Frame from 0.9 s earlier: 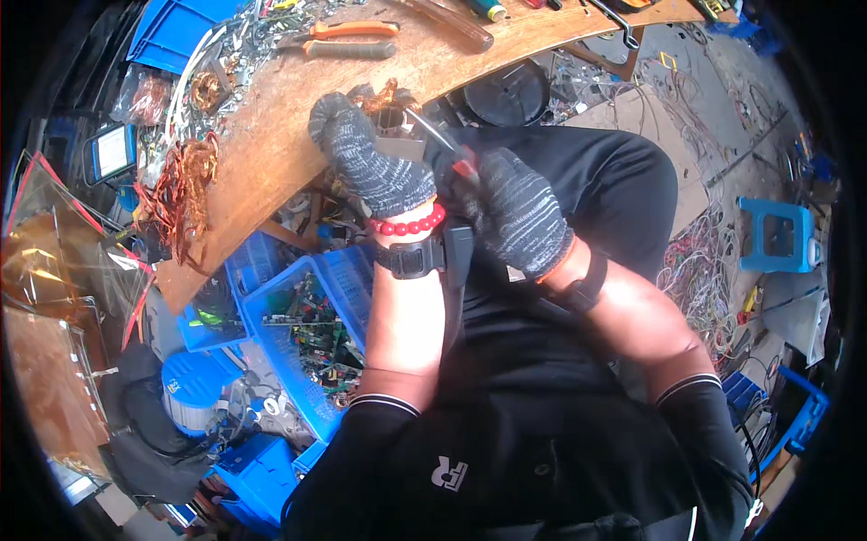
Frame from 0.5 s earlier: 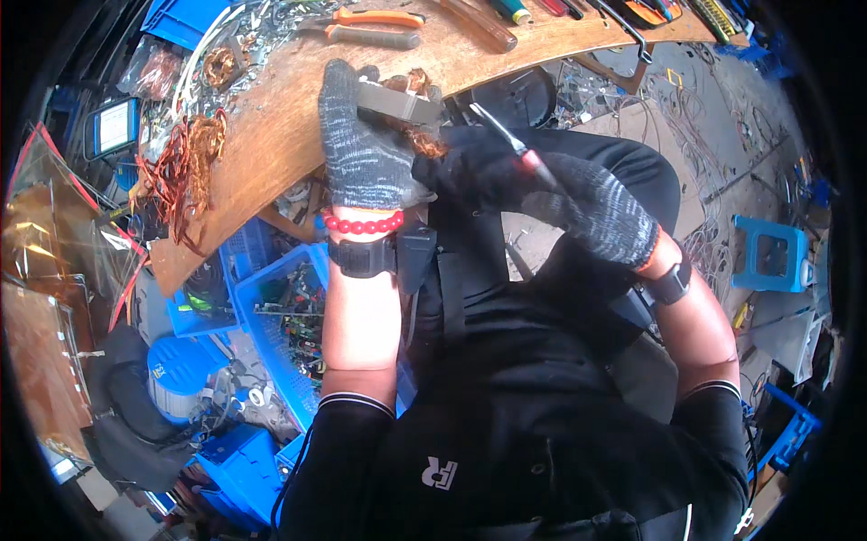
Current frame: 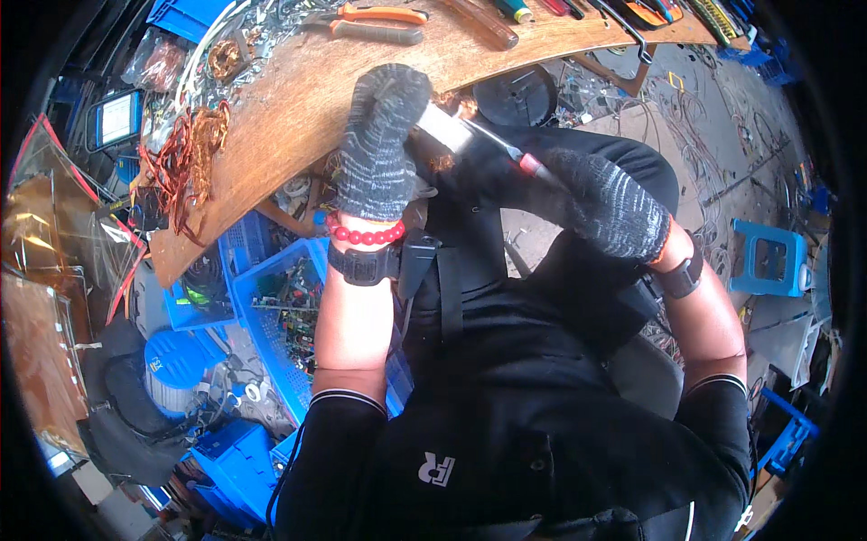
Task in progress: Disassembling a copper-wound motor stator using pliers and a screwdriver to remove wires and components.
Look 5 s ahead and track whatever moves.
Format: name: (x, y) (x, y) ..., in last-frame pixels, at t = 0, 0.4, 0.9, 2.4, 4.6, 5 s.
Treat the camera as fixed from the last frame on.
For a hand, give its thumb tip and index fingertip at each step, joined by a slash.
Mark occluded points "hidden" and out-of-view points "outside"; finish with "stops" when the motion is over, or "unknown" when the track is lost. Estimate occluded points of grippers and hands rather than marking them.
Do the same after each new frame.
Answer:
copper-wound motor stator: (442, 128) (464, 144) (466, 146) (378, 54) (418, 67) (410, 70)
red and black handled pliers: (523, 160) (514, 171) (532, 191) (492, 93) (464, 72) (450, 77)
left hand: (431, 133)/(422, 80) (454, 103)/(435, 75) (496, 195)/(462, 105) (349, 23)/(362, 18) (425, 105)/(413, 35) (426, 109)/(415, 36)
right hand: (540, 200)/(523, 167) (560, 220)/(513, 176) (544, 228)/(532, 198) (511, 126)/(513, 111) (502, 95)/(486, 61) (491, 78)/(461, 37)

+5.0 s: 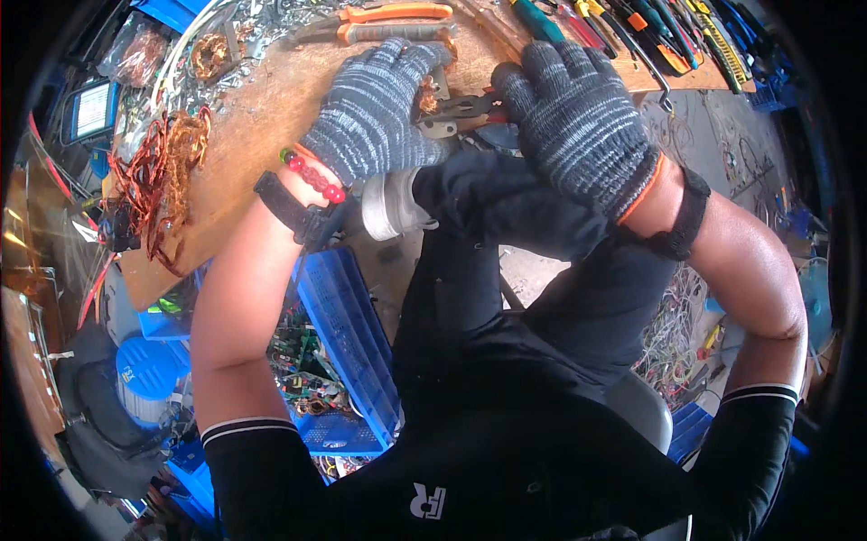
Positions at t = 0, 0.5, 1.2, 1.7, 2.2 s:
copper-wound motor stator: (429, 92) (442, 98) (440, 99) (451, 97) (449, 97)
red and black handled pliers: (482, 112) (499, 129) (484, 137) (504, 140) (501, 142)
left hand: (441, 138)/(440, 52) (449, 141)/(455, 57) (453, 140)/(450, 59) (460, 133)/(450, 46) (456, 127)/(451, 47)
right hand: (527, 119)/(504, 69) (512, 144)/(516, 108) (488, 158)/(502, 138) (496, 167)/(503, 156) (524, 174)/(496, 163)

